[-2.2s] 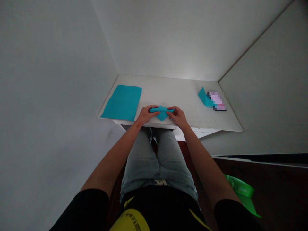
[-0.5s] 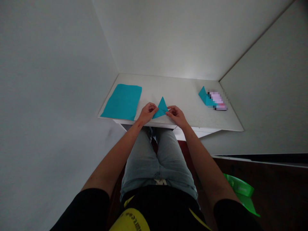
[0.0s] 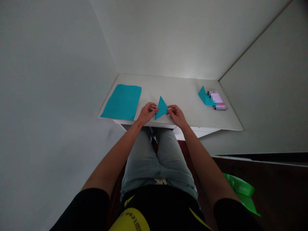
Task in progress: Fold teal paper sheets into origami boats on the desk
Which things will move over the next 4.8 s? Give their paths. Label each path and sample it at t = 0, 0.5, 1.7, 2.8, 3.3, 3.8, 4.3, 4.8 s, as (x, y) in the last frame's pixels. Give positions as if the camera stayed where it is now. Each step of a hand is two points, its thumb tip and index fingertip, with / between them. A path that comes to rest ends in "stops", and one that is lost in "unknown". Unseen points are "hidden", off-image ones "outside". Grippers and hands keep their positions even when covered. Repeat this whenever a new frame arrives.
teal origami paper boat: (162, 108) (162, 109) (157, 113) (156, 112) (157, 113) (157, 112) stops
left hand: (160, 109)/(156, 108) (160, 110)/(157, 109) (162, 113)/(159, 114) (161, 112)/(157, 115) (161, 112)/(157, 116) (161, 112)/(157, 116) (161, 113)/(158, 117) (162, 113)/(159, 117)
right hand: (167, 110)/(167, 108) (168, 109)/(167, 108) (161, 118)/(160, 113) (161, 114)/(164, 118) (158, 120)/(164, 119) (158, 119)/(164, 120) (158, 120)/(161, 117) (162, 117)/(162, 117)

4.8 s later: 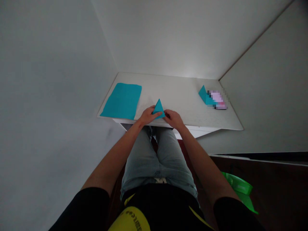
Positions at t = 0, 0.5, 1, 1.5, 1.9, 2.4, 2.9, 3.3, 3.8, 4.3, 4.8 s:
teal origami paper boat: (159, 110) (159, 109) (160, 113) (162, 113) (162, 111) (161, 110) (163, 110) (162, 119) (162, 108) stops
left hand: (162, 113)/(159, 116) (162, 112)/(162, 113) (163, 114)/(162, 115) (164, 116)/(158, 120) (163, 115)/(159, 116) (161, 110)/(159, 111) (161, 111)/(159, 110) (161, 111)/(160, 114) (152, 100)/(150, 105) (162, 111)/(158, 103) (158, 109)/(151, 109)
right hand: (162, 116)/(162, 116) (161, 117)/(161, 107) (157, 127)/(160, 105) (156, 123)/(161, 104) (160, 116)/(162, 106) (166, 109)/(165, 108) (165, 109)/(166, 112) (163, 112)/(163, 114) (176, 103)/(174, 106) (176, 104)/(176, 107) (178, 103)/(178, 106)

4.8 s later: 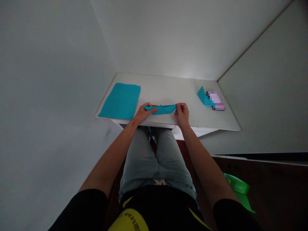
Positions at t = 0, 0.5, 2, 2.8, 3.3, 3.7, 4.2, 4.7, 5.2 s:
teal origami paper boat: (161, 109) (161, 109) (161, 111) (193, 94) stops
teal paper sheet: (122, 101) (122, 101) (122, 101) (122, 101) (122, 101) (130, 107) (153, 111) (158, 112) (161, 107)
left hand: (157, 110)/(150, 110) (158, 108)/(152, 109) (147, 99)/(151, 103) (150, 104)/(150, 108) (144, 116)/(143, 110) (129, 123)/(130, 121) (135, 110)/(133, 112) (130, 104)/(133, 106) (167, 108)/(157, 101)
right hand: (177, 103)/(177, 106) (167, 109)/(171, 112) (171, 113)/(172, 115) (197, 102)/(194, 102) (197, 102)/(199, 98) (196, 103)/(196, 100) (196, 102)/(197, 98) (196, 101)/(196, 98) (194, 101)/(194, 99)

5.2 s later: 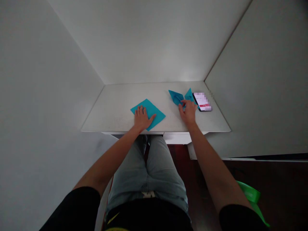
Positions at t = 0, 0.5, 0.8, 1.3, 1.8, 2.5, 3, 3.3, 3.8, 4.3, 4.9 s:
teal paper sheet: (149, 114) (145, 116) (144, 112) (150, 107) (150, 105) (153, 88) (149, 95) (150, 97) (150, 100) stops
left hand: (154, 114)/(145, 108) (148, 113)/(148, 108) (148, 109)/(142, 100) (154, 105)/(148, 97) (153, 100)/(146, 95) (146, 92)/(144, 92) (150, 103)/(147, 102) (145, 107)/(146, 96) (147, 101)/(144, 91) (148, 104)/(144, 93) (146, 100)/(144, 95)
right hand: (180, 104)/(180, 102) (179, 105)/(179, 103) (179, 106)/(179, 104) (176, 110)/(177, 107) (152, 97)/(156, 93) (156, 93)/(159, 84) (153, 99)/(158, 102) (155, 97)/(156, 93) (153, 101)/(153, 96) (153, 100)/(156, 95) (154, 101)/(156, 97)

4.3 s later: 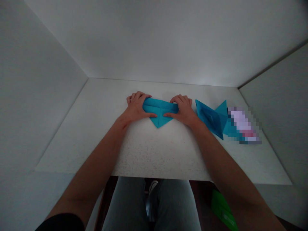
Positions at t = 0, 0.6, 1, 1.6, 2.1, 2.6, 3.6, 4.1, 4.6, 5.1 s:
teal paper sheet: (160, 112) (160, 112) (158, 113) (164, 98) (161, 103) (158, 106) (161, 101) (162, 99) (161, 98) (165, 92)
left hand: (155, 116)/(151, 98) (154, 110)/(150, 102) (151, 113)/(144, 103) (151, 99)/(149, 99) (150, 110)/(149, 109) (147, 102)/(143, 99) (148, 101)/(142, 101) (152, 101)/(146, 99) (146, 97)/(144, 97) (149, 108)/(152, 95)
right hand: (164, 111)/(169, 103) (167, 113)/(168, 106) (166, 116)/(169, 110) (179, 99)/(182, 85) (171, 111)/(168, 100) (170, 111)/(169, 110) (174, 103)/(176, 101) (180, 95)/(183, 95) (179, 96)/(178, 96) (184, 92)/(182, 90)

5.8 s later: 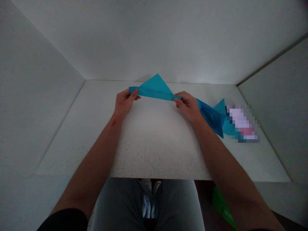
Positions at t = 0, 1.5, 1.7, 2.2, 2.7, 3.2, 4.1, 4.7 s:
teal paper sheet: (156, 89) (159, 89) (160, 89) (158, 90) (157, 88) (159, 86) (159, 90) (163, 98)
left hand: (139, 89)/(138, 94) (144, 95)/(139, 94) (143, 93)/(139, 94) (141, 91)/(137, 92) (143, 91)/(137, 93) (144, 92)/(138, 94) (146, 99)/(142, 94) (150, 103)/(146, 97)
right hand: (173, 99)/(172, 100) (172, 98)/(173, 92) (171, 99)/(173, 93) (175, 95)/(176, 92) (170, 100)/(173, 93) (171, 99)/(174, 97) (173, 98)/(175, 91) (177, 93)/(178, 95)

